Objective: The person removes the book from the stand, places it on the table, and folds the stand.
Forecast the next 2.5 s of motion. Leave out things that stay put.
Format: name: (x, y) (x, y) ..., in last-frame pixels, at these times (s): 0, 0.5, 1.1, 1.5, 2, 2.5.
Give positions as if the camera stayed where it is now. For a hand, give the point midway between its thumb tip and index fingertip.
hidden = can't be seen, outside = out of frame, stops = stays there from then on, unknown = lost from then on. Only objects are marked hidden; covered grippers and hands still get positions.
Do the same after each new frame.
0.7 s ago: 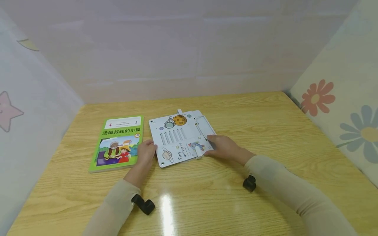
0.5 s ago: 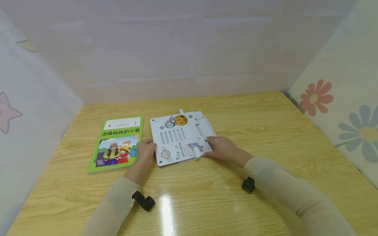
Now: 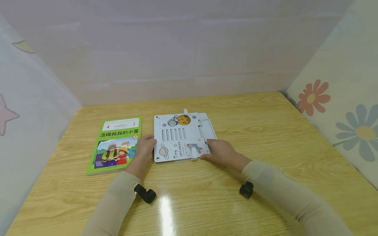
right hand: (208, 150) (201, 151) (195, 154) (195, 154) (193, 139) (191, 115)

